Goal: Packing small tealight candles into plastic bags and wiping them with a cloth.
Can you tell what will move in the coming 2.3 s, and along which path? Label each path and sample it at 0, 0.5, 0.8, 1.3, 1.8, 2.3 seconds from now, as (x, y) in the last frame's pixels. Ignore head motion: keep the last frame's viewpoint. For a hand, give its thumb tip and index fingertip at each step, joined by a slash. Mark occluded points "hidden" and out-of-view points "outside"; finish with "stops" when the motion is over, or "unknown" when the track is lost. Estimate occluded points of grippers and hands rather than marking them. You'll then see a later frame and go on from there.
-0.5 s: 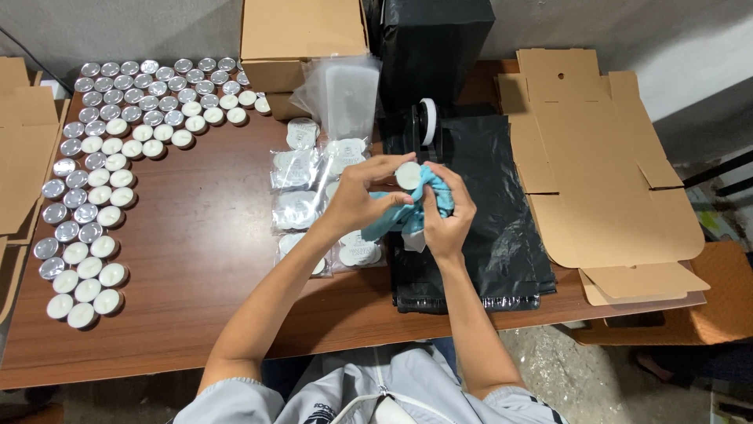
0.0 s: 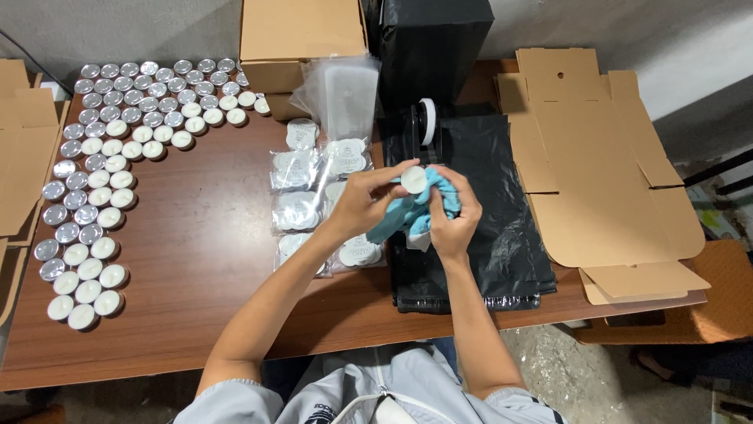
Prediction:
light blue cloth: (416, 211) (412, 212) (419, 210) (419, 212) (415, 213) (428, 200)
left hand: (409, 186)/(415, 159) (406, 185)/(405, 153) (416, 196)/(413, 158) (407, 184)/(408, 168) (408, 194)/(405, 149) (423, 206)/(424, 173)
right hand: (432, 184)/(435, 168) (417, 189)/(421, 174) (428, 184)/(431, 171) (427, 187)/(431, 173) (413, 198)/(425, 186) (421, 198)/(410, 200)

